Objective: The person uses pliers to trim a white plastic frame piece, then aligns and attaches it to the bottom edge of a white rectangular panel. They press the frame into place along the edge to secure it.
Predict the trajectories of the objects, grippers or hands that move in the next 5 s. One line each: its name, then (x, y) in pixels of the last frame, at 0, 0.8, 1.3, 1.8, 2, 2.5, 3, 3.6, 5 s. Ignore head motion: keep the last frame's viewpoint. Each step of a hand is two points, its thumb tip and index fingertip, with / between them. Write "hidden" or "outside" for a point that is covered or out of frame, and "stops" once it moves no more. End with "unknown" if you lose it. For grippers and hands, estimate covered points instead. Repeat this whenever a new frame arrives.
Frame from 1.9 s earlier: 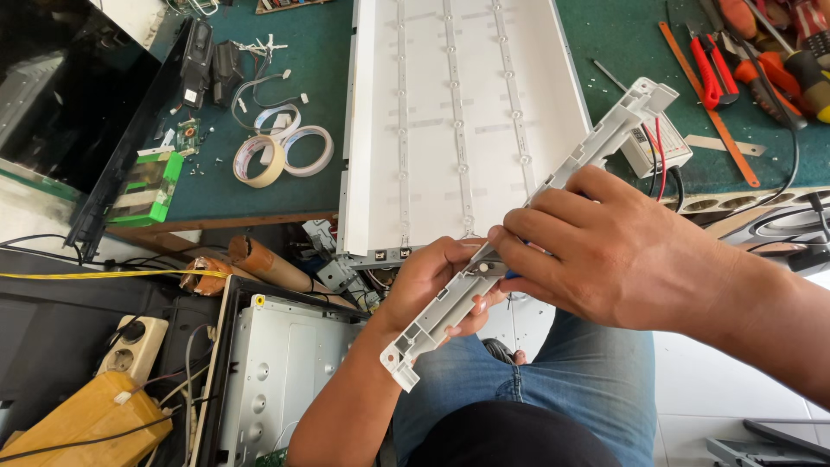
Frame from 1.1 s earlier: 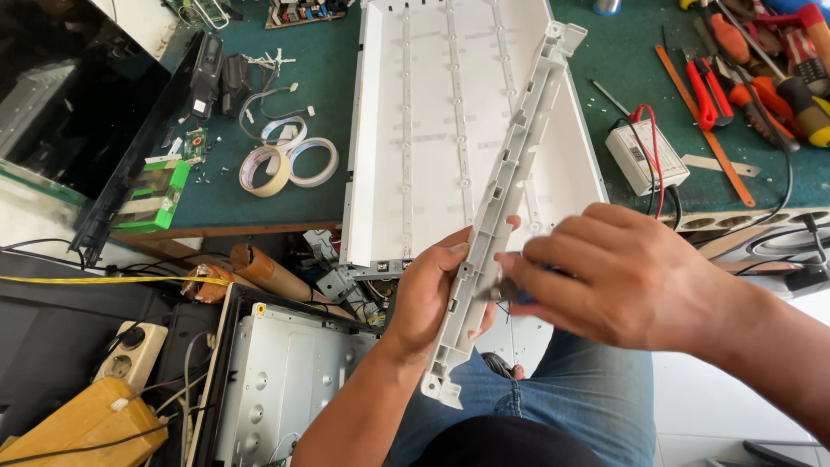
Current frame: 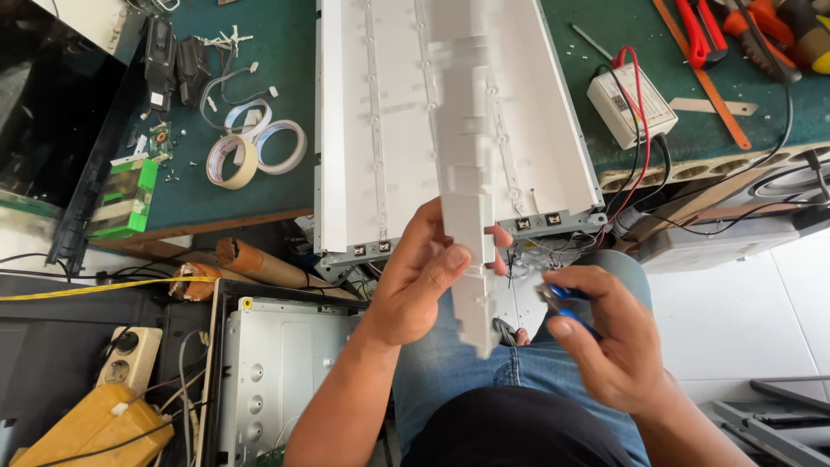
long white plastic frame piece: (463, 143) (350, 175) (345, 168) (385, 125) (388, 143) (421, 134) (414, 143) (434, 223) (453, 336)
blue-handled cutting pliers: (565, 305) (526, 301) (519, 299) (536, 290) (576, 273) (556, 294) (559, 290) (537, 284) (546, 332)
left hand: (460, 253)/(480, 205) (448, 278)/(450, 229) (448, 277)/(448, 224) (441, 262)/(454, 214) (431, 253)/(441, 196) (451, 254)/(451, 203) (424, 247)/(452, 204) (432, 260)/(466, 243) (467, 347)/(459, 324)
right hand: (561, 320)/(556, 277) (510, 311)/(508, 268) (505, 310)/(503, 268) (516, 295)/(521, 272) (560, 281)/(565, 246) (537, 304)/(541, 265) (542, 305)/(545, 263) (520, 294)/(526, 251) (522, 364)/(538, 313)

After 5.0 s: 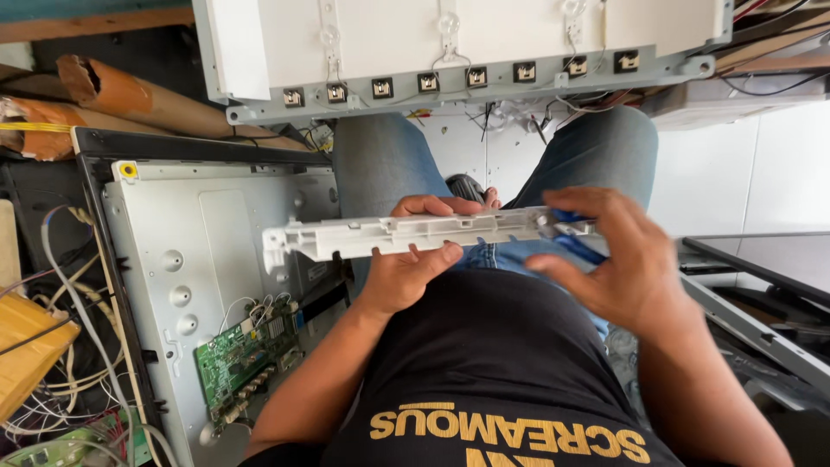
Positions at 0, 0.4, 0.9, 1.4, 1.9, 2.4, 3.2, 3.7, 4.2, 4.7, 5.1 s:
long white plastic frame piece: (438, 231) (420, 245) (324, 235) (347, 152) (389, 162) (414, 158) (390, 162) (433, 169) (446, 236) (366, 117) (302, 122)
blue-handled cutting pliers: (565, 232) (548, 240) (528, 239) (514, 230) (496, 236) (520, 197) (621, 203) (568, 209) (589, 260) hidden (591, 205)
left hand: (457, 247)/(449, 215) (459, 265)/(439, 226) (379, 272)/(380, 228) (392, 238)/(381, 146) (415, 222)/(399, 141) (408, 181)/(421, 124) (359, 172)/(405, 116) (411, 198)/(449, 128) (426, 240)/(494, 200) (356, 171)/(392, 78) (392, 200)/(366, 119)
right hand: (528, 272)/(558, 204) (533, 259)/(538, 208) (511, 263)/(507, 198) (488, 248)/(505, 192) (484, 257)/(497, 202) (509, 207)/(530, 158) (574, 239)/(609, 146) (543, 244)/(576, 166) (605, 238)/(602, 216) unknown

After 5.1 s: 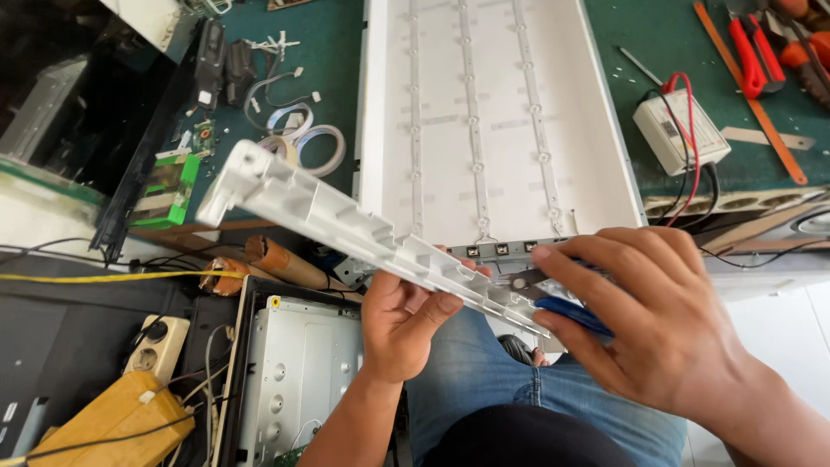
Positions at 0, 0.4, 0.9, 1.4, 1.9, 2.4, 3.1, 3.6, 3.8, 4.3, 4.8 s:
long white plastic frame piece: (418, 262) (413, 270) (421, 277) (439, 316) (443, 284) (470, 289) (482, 285) (482, 282) (473, 275) (428, 291) (456, 279)
blue-handled cutting pliers: (551, 297) (534, 305) (531, 316) (543, 321) (614, 355) (644, 350) (563, 311) (554, 309) (551, 309) (594, 352) (617, 343)
left hand: (456, 301)/(446, 262) (467, 311)/(455, 271) (476, 312)/(457, 272) (494, 323)/(470, 296) (478, 329)/(469, 284) (458, 301)/(465, 268) (480, 303)/(490, 271) (480, 302)/(487, 268) (481, 306)/(480, 262) (485, 325)/(472, 281) (483, 313)/(472, 270)
right hand: (537, 318)/(541, 259) (522, 327)/(521, 271) (523, 337)/(532, 283) (546, 336)/(533, 329) (625, 331)/(598, 376) (650, 397)/(582, 358) (553, 332)/(549, 281) (548, 333)/(548, 286) (545, 334)/(548, 287) (589, 327)/(590, 393) (602, 364)/(597, 302)

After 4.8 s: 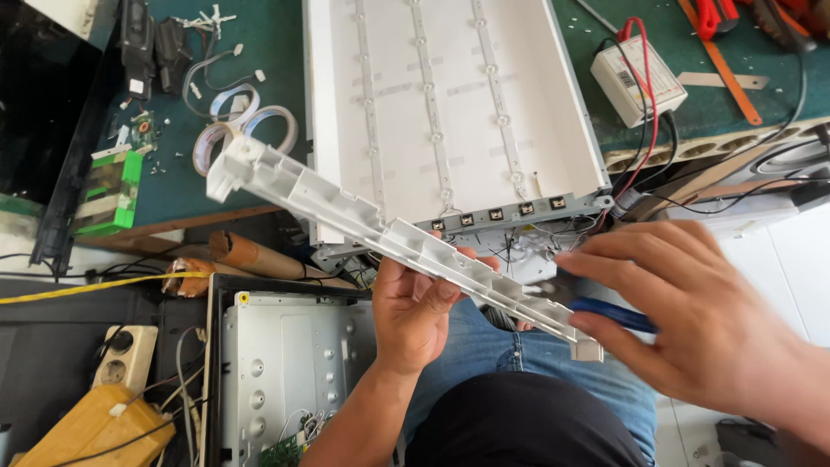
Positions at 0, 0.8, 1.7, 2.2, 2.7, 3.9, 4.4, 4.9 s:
long white plastic frame piece: (421, 253) (413, 252) (415, 259) (427, 294) (459, 321) (463, 327) (443, 301) (446, 281)
blue-handled cutting pliers: (586, 301) (526, 292) (532, 293) (536, 295) (528, 315) (527, 324) (542, 306) (506, 275)
left hand: (452, 285)/(437, 242) (465, 297)/(446, 251) (484, 299)/(460, 255) (491, 303)/(472, 266) (494, 316)/(481, 288) (485, 322)/(476, 301) (468, 323)/(451, 290) (458, 311)/(453, 273)
right hand: (573, 323)/(563, 261) (519, 311)/(517, 264) (530, 316)/(527, 274) (532, 321)/(527, 271) (527, 331)/(524, 298) (515, 330)/(517, 313) (526, 314)/(527, 279) (506, 278)/(489, 259)

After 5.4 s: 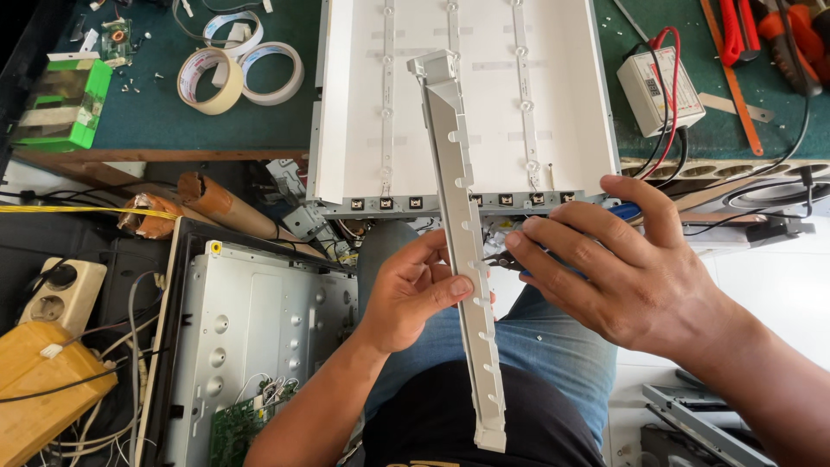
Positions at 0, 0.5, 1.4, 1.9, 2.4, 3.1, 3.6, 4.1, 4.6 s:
long white plastic frame piece: (463, 246) (463, 249) (465, 252) (379, 268) (396, 274) (410, 294) (421, 302) (421, 309) (430, 320)
blue-handled cutting pliers: (529, 256) (536, 261) (528, 295) (590, 307) (657, 342) (579, 312) (572, 315) (563, 310) (572, 307)
left hand: (465, 284)/(475, 243) (463, 292)/(472, 248) (473, 304)/(472, 250) (412, 299)/(392, 257) (403, 290)/(386, 259) (414, 311)/(403, 282) (431, 311)/(407, 273) (437, 317)/(420, 279) (441, 319)/(431, 301)
right hand: (519, 263)/(508, 239) (542, 264)/(516, 243) (523, 307)/(531, 274) (593, 317)/(581, 320) (656, 336)/(636, 313) (545, 339)/(557, 300) (529, 328)/(550, 299) (525, 330)/(546, 299) (531, 330)/(557, 291)

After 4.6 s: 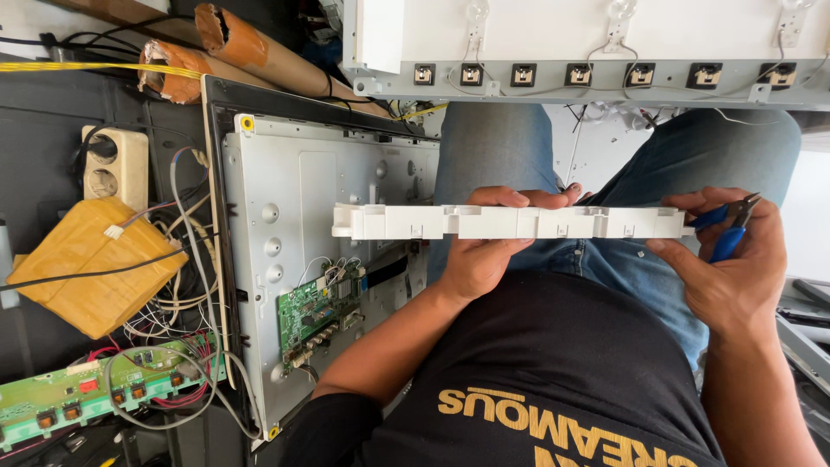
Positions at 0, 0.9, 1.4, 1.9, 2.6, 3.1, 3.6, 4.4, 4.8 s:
long white plastic frame piece: (512, 222) (470, 184) (347, 214) outside outside outside outside outside outside
blue-handled cutting pliers: (730, 224) (701, 232) (635, 272) (732, 270) (683, 274) (685, 270) (664, 260) (672, 259) (675, 250)
left hand: (530, 231)/(521, 210) (540, 236)/(517, 180) (461, 276)/(404, 162) (444, 52)/(508, 3) (486, 82)/(572, 6) (448, 140)/outside (502, 168)/(519, 0) (523, 136)/(583, 16) (534, 110)/(590, 27)
right hand: (649, 245)/(711, 198) (693, 238)/(677, 204) (645, 296)/(612, 222) (663, 290)/(712, 203) (626, 292)/(680, 213) (637, 294)/(688, 210) (616, 295)/(658, 210) (666, 294)/(674, 209) (667, 282)/(658, 185)

